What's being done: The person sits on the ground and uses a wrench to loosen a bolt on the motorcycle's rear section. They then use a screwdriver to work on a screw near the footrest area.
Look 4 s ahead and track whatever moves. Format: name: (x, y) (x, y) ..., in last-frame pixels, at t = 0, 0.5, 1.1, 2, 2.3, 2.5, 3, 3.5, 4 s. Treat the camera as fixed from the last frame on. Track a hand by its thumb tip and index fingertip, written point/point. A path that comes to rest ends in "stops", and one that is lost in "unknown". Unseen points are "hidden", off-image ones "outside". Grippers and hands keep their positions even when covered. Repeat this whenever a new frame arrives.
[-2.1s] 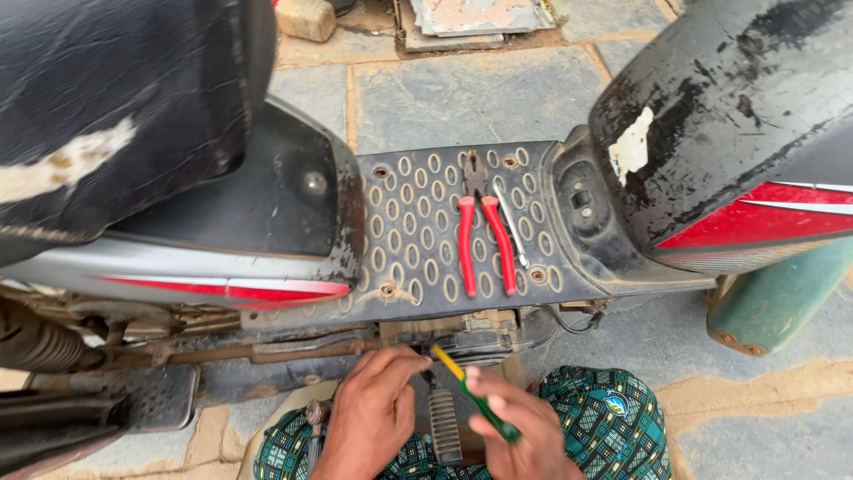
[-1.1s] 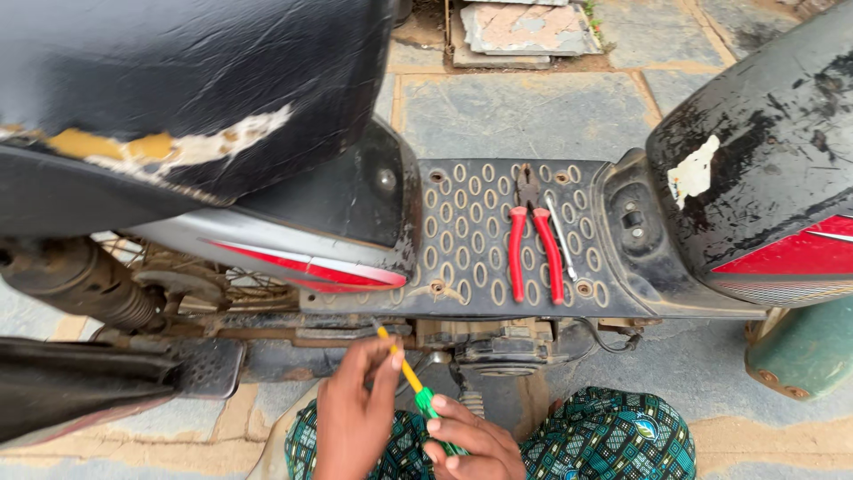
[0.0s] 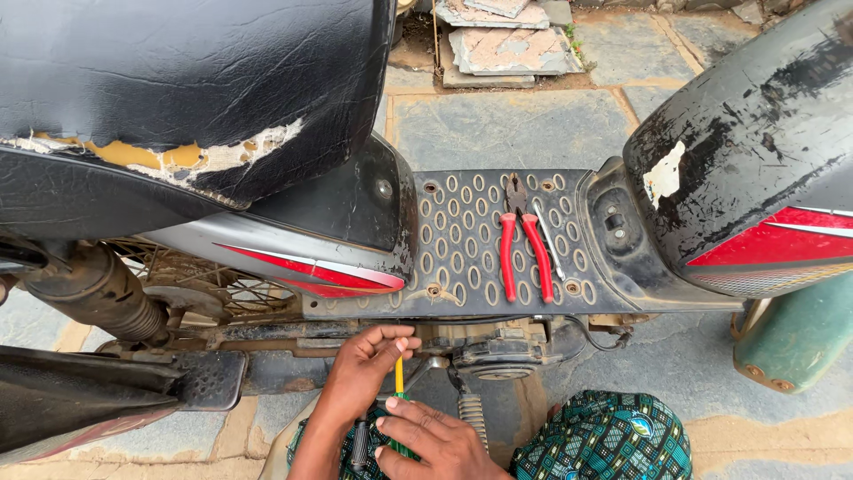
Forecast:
green and yellow screwdriver: (400, 396) (408, 390) (402, 405) (407, 402) (409, 403) (409, 401) (395, 414) (387, 407) (385, 402)
left hand: (403, 343)/(411, 332) (407, 347)/(415, 336) (412, 351)/(404, 335) (406, 339)/(409, 332) (406, 342)/(409, 333) (405, 339)/(411, 331) (400, 327)/(400, 314) (400, 322)/(412, 316) (389, 320)/(403, 313)
right hand: (386, 461)/(390, 457) (402, 472)/(398, 437) (405, 440)/(410, 413) (419, 436)/(409, 415) (418, 437)/(409, 417) (422, 438)/(413, 415) (397, 455)/(398, 417) (383, 450)/(385, 409) (384, 442)/(386, 406)

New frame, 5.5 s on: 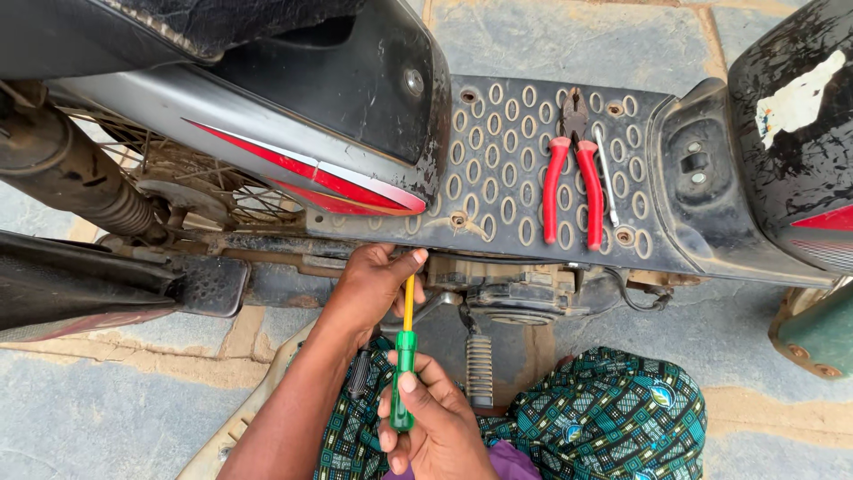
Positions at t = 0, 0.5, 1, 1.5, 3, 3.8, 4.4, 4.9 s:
green and yellow screwdriver: (407, 343) (406, 339) (412, 342) (419, 337) (415, 337) (425, 335) (428, 346) (429, 335)
right hand: (412, 375)/(392, 358) (425, 355)/(381, 352) (430, 348)/(395, 345) (441, 348)/(404, 343) (435, 355)/(407, 347) (437, 349)/(413, 342) (443, 354)/(418, 346) (445, 341)/(420, 337)

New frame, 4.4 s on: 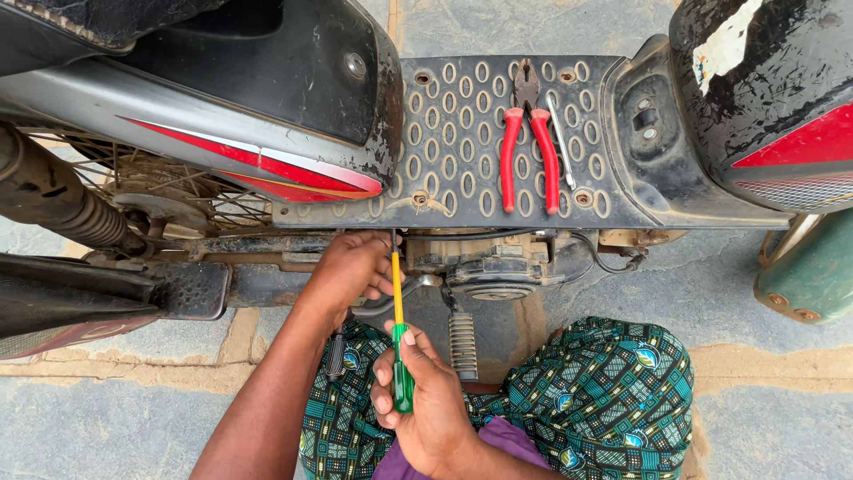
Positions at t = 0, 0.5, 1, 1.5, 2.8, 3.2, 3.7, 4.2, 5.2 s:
green and yellow screwdriver: (399, 327) (399, 317) (392, 319) (399, 317) (419, 299) (420, 298) (425, 298) (431, 290) (447, 293)
left hand: (387, 241)/(400, 246) (393, 249)/(404, 244) (405, 250)/(392, 253) (394, 249)/(403, 251) (418, 256)/(422, 267) (424, 256)/(425, 266) (429, 257)/(429, 263) (430, 248)/(436, 274) (446, 271)/(427, 275)
right hand: (411, 332)/(388, 328) (413, 319)/(388, 319) (393, 339)/(389, 325) (419, 322)/(394, 319) (431, 297)/(408, 294) (433, 293)/(414, 291) (438, 318)/(426, 314) (457, 301)/(419, 303) (440, 298)/(445, 284)

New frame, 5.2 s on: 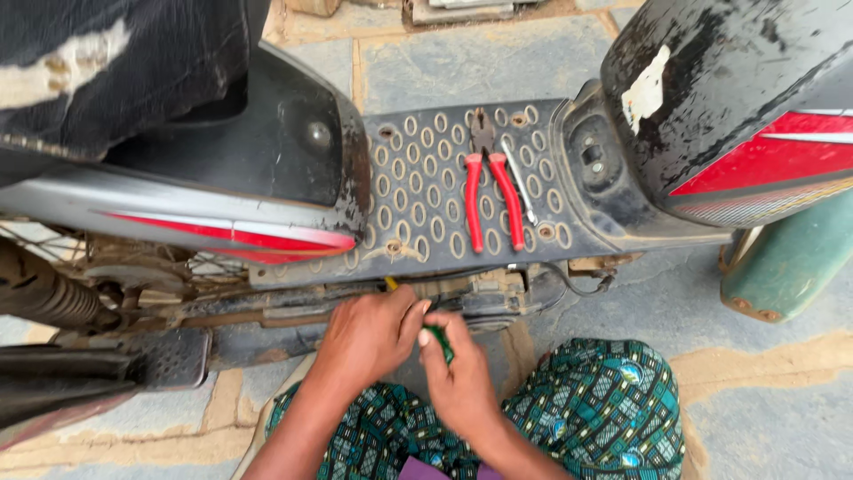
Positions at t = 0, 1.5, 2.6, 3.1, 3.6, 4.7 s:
green and yellow screwdriver: (429, 328) (433, 331) (422, 336) (421, 330) (407, 325) (413, 315)
left hand: (425, 307)/(408, 312) (411, 328)/(421, 296) (414, 324)/(421, 302) (407, 319)/(406, 311) (393, 317)/(391, 308) (390, 316)/(405, 283)
right hand: (422, 333)/(427, 319) (435, 346)/(438, 324) (418, 369)/(411, 373) (412, 367)/(412, 366) (410, 389)/(420, 346) (405, 362)/(408, 333)

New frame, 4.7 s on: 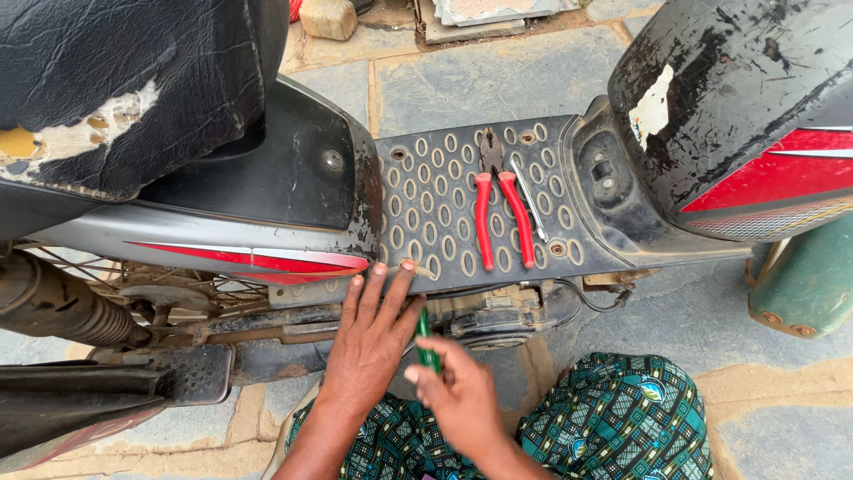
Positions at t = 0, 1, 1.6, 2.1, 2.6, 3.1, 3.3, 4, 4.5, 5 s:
green and yellow screwdriver: (424, 328) (424, 337) (427, 359) (424, 362) (440, 334) (432, 358) (431, 361) (415, 351) stops
left hand: (401, 329)/(415, 297) (410, 340)/(425, 311) (421, 354)/(435, 330) (415, 354)/(435, 329) (427, 369)/(437, 340) (418, 373)/(440, 343) (414, 370)/(442, 340) (412, 381)/(433, 339) (411, 371)/(433, 345) (413, 390)/(436, 347)
right hand: (416, 375)/(419, 346) (421, 386)/(412, 361) (418, 400)/(422, 383) (414, 404)/(417, 386) (442, 389)/(444, 363) (424, 402)/(425, 376) (422, 417)/(431, 382) (409, 404)/(420, 388) (410, 424)/(418, 395) (406, 425)/(408, 403)

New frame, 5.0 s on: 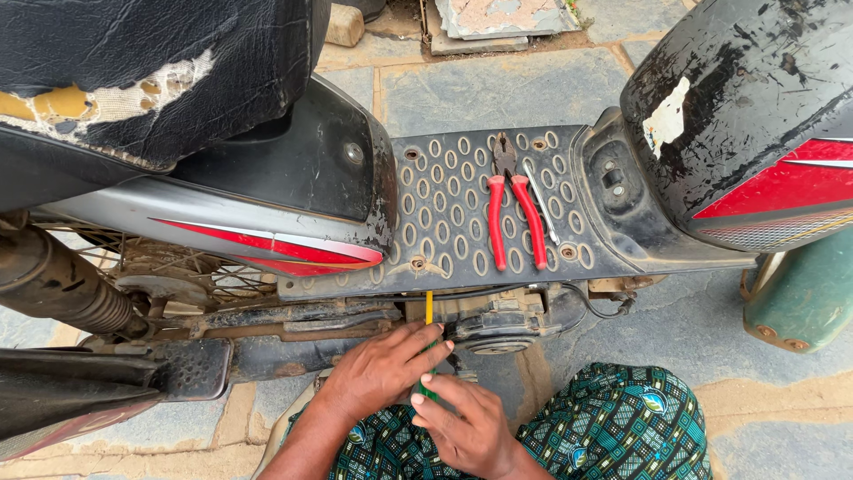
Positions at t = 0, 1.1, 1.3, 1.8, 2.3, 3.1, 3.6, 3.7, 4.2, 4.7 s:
green and yellow screwdriver: (428, 347) (450, 347) (450, 352) (438, 351) (437, 354) (441, 355) (438, 343) (439, 342) (437, 352) (429, 348)
left hand: (420, 387)/(445, 346) (442, 347)/(456, 324) (434, 356)/(453, 337) (428, 366)/(442, 340) (428, 364)/(450, 337) (435, 372)/(453, 351) (427, 385)/(450, 348) (426, 381)/(453, 347) (424, 374)/(440, 339) (418, 364)/(428, 333)
right hand: (414, 421)/(418, 398) (452, 384)/(462, 366) (437, 392)/(467, 374) (423, 407)/(429, 391) (433, 414)/(432, 400) (439, 404)/(434, 391) (419, 410)/(439, 387) (426, 410)/(441, 387) (423, 411)/(447, 392) (403, 411)/(429, 391)

